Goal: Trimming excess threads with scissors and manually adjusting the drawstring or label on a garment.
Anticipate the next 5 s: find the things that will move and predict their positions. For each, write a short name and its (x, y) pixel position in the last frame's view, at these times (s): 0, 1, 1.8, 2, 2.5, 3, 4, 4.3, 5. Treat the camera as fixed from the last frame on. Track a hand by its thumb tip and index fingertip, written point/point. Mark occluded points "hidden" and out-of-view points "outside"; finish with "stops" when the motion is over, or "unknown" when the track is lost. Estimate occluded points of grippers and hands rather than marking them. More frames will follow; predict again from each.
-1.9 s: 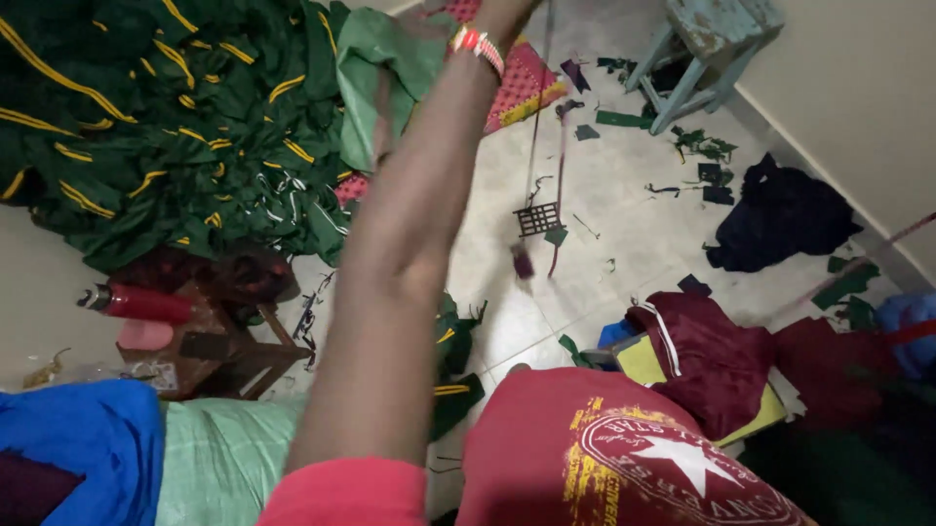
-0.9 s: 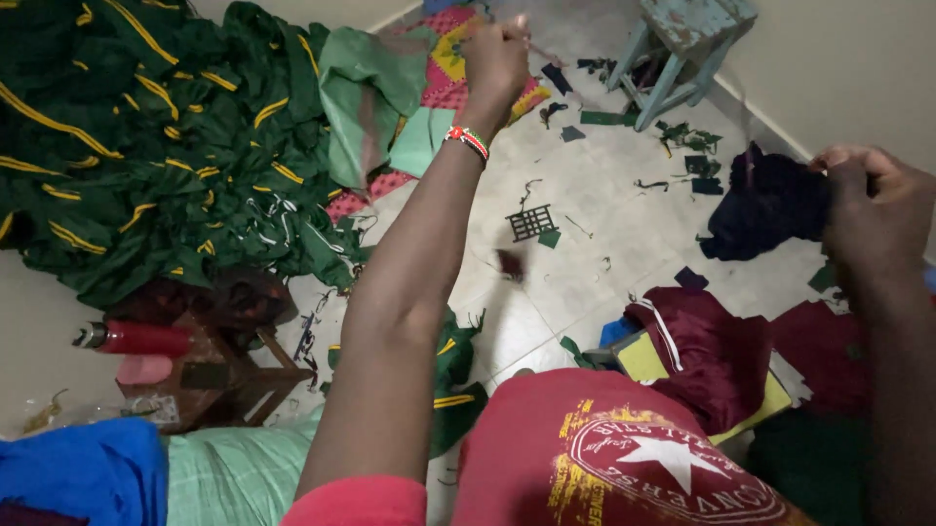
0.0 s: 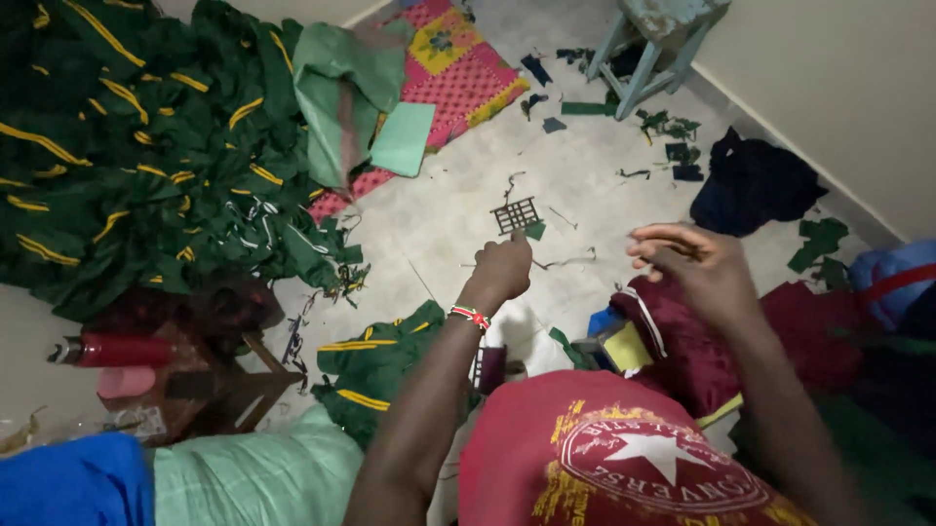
maroon drawstring cord: (563, 263) (608, 248) (609, 290) (603, 301) (616, 295) (600, 299) (598, 300) (607, 296) (652, 250)
left hand: (520, 275)/(511, 238) (599, 245)/(597, 237) (616, 252)/(611, 246) (615, 253)/(609, 248) (611, 248)/(608, 238) (607, 248)/(607, 235) (600, 249)/(595, 241) (606, 251)/(593, 226) (578, 289)/(590, 285)
right hand: (643, 251)/(637, 234) (630, 235)/(622, 233) (619, 247)/(621, 248) (626, 251)/(623, 254) (617, 247)/(615, 236) (622, 248)/(619, 248) (608, 243)/(609, 245) (612, 240)/(610, 236) (763, 204)/(757, 197)

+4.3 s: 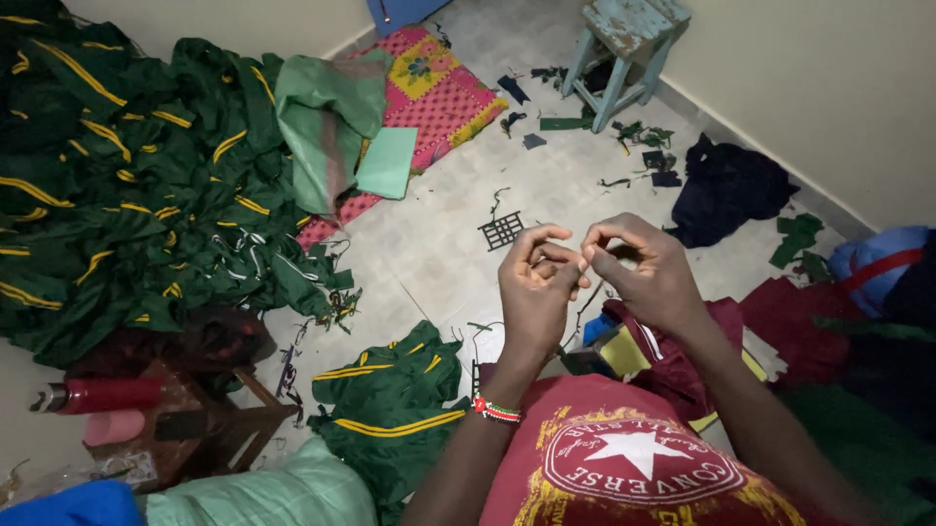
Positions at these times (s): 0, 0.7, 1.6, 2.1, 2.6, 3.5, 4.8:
maroon shorts with white stripes: (673, 365) (673, 365) (727, 350) (782, 294) outside outside outside
maroon drawstring cord: (588, 304) (627, 258) outside hidden hidden hidden hidden
thin white threading needle: (582, 263) hidden (694, 513) (851, 513) (767, 482) (468, 370) hidden
left hand: (584, 261)/(570, 238) (562, 299)/(573, 295) (658, 429)/(654, 418) (719, 330)/(726, 330) (666, 360)/(709, 327) (404, 477)/(413, 452) (450, 506)/(477, 440)
right hand: (588, 250)/(587, 247) (722, 208)/(716, 202) outside outside (727, 363)/(756, 352) (474, 521)/(478, 397) (589, 350)/(616, 330)

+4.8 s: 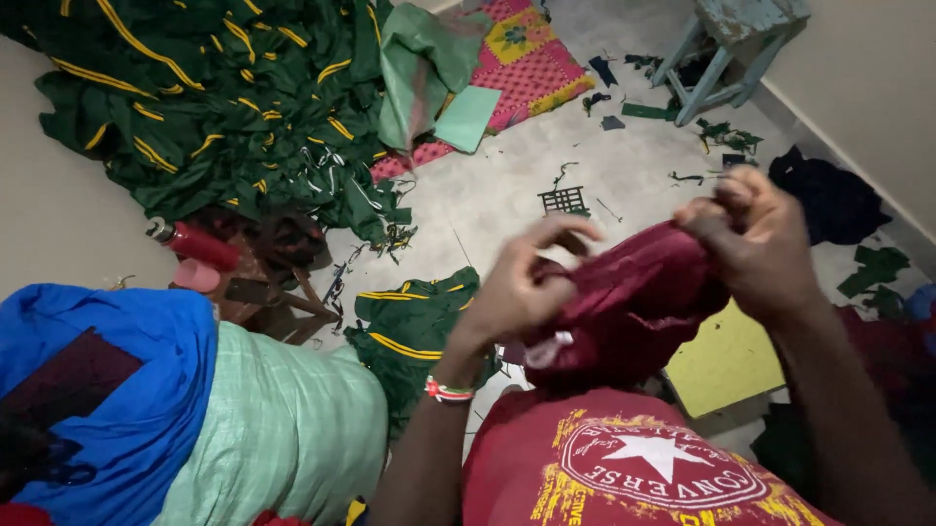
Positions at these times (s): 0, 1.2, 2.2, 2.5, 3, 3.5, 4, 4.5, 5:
maroon shorts with white stripes: (622, 307) (589, 324) (600, 299) (591, 317) (605, 306) (628, 305) (622, 289) (597, 315) (617, 323)
maroon drawstring cord: hidden (665, 321) hidden hidden (677, 342) hidden hidden hidden (682, 344)
left hand: (561, 289)/(598, 237) (610, 302)/(637, 252) (526, 274)/(548, 252) (583, 264)/(590, 255) (567, 259)/(582, 254) (647, 260)/(629, 257) (577, 241)/(578, 239) (605, 263)/(601, 251) (608, 283)/(612, 284)
right hand: (687, 218)/(715, 203) (641, 265)/(672, 300) (648, 230)/(653, 234) (587, 277)/(580, 227) (663, 236)/(663, 253) (644, 204)/(639, 245) (710, 269)/(720, 231) (597, 266)/(593, 248) (629, 247)/(624, 230)

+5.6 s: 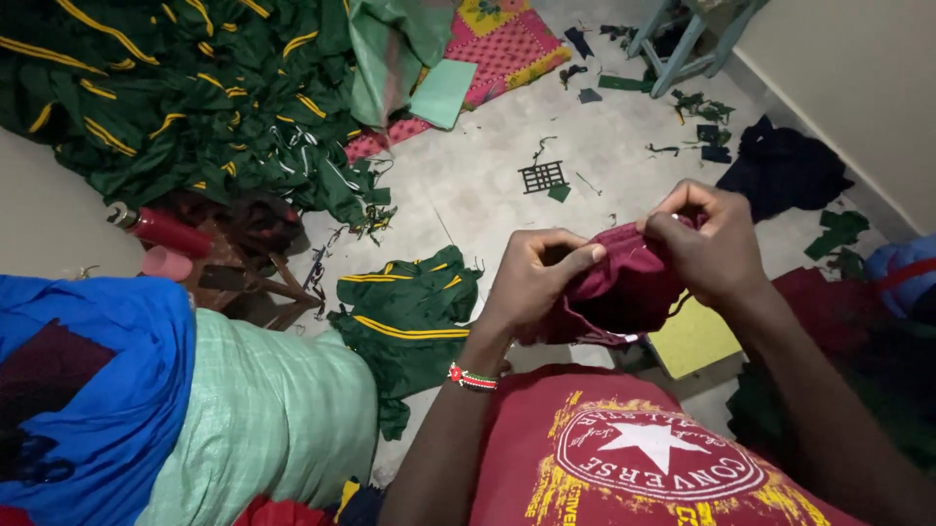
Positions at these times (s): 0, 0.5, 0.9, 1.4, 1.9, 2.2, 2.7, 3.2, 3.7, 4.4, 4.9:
maroon shorts with white stripes: (617, 285) (612, 290) (606, 304) (596, 282) (584, 281) (572, 301) (596, 301) (599, 278) (597, 310) (608, 281) (618, 258)
left hand: (596, 255)/(598, 256) (593, 271)/(593, 271) (621, 258)/(611, 241) (564, 245)/(546, 256) (568, 243)/(575, 238) (572, 257)/(583, 245) (594, 260)/(593, 245) (525, 268)/(555, 240) (624, 269)/(621, 252) (584, 247)/(590, 258) (559, 229)/(569, 191)
right hand: (651, 223)/(652, 231) (646, 230)/(653, 239) (599, 215)/(605, 225) (676, 229)/(666, 244) (617, 226)/(614, 230) (568, 274)/(559, 214) (639, 222)/(648, 233) (630, 225)/(641, 208) (591, 211)/(609, 227) (672, 223)/(681, 228) (701, 178)/(685, 181)

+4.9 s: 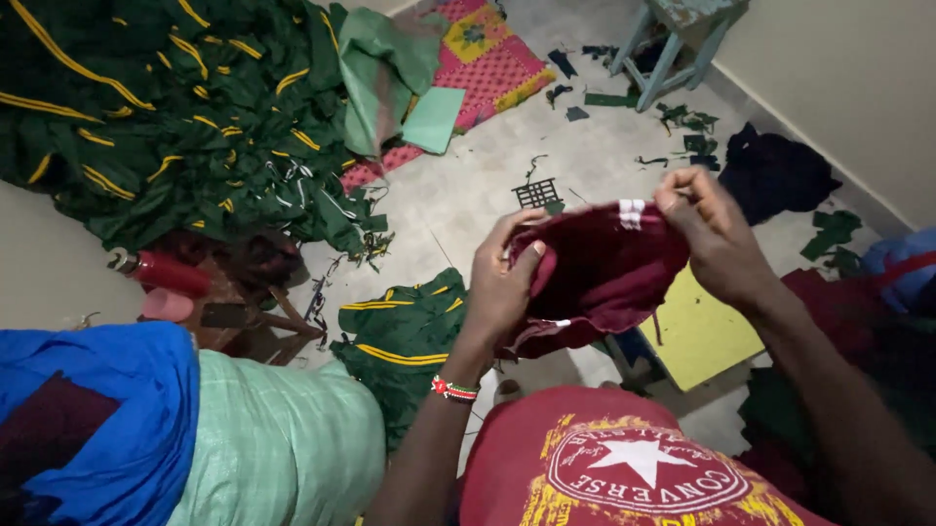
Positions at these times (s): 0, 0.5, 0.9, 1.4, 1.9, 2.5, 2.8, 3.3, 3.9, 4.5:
maroon shorts with white stripes: (597, 278) (589, 303) (588, 308) (594, 287) (584, 321) (592, 291) (602, 289) (588, 295) (603, 299) (575, 297)
maroon drawstring cord: (657, 327) (642, 341) (650, 337) (658, 332) (656, 323) (653, 311) (681, 297) (671, 316) (682, 331) hidden
left hand: (538, 253)/(544, 216) (583, 259)/(586, 258) (581, 262)/(579, 256) (542, 276)/(573, 243) (587, 266)/(597, 263) (575, 239)/(565, 270) (564, 266)/(572, 289) (545, 259)/(550, 282) (557, 254)/(567, 275) (493, 261)/(495, 301)
right hand: (668, 198)/(655, 200) (575, 261)/(578, 228) (598, 239)/(606, 244) (622, 218)/(622, 208) (566, 232)/(575, 231) (618, 224)/(631, 243) (655, 201)/(694, 212) (622, 229)/(632, 250) (635, 278)/(639, 261) (724, 254)/(722, 214)

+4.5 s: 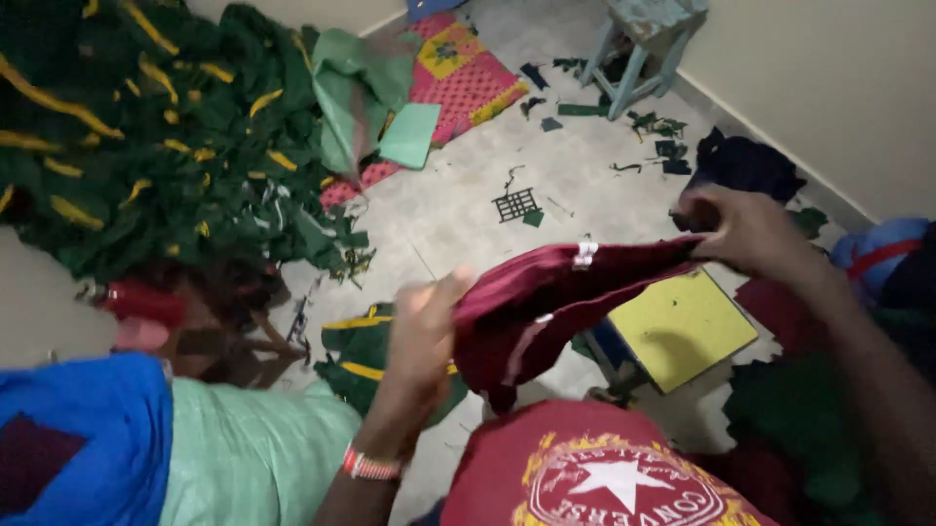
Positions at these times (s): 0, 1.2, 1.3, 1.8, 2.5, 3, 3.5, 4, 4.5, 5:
maroon shorts with white stripes: (548, 307) (553, 295) (555, 288) (554, 302) (553, 303) (566, 299) (571, 273) (571, 286) (549, 313) (569, 292)
left hand: (461, 279)/(465, 320) (495, 263)/(500, 241) (481, 270)/(495, 253) (557, 255)/(552, 244) (548, 253)/(548, 252) (552, 239)/(536, 267) (544, 239)/(549, 261) (514, 238)/(512, 285) (545, 245)/(545, 237) (547, 276)/(540, 251)
right hand: (692, 253)/(687, 214) (556, 237)/(559, 224) (578, 222)/(583, 213) (543, 259)/(540, 231) (559, 233)/(561, 233) (600, 231)/(598, 255) (601, 254)/(585, 229) (666, 277)/(633, 146) (537, 240)/(528, 221) (598, 222)/(592, 221)

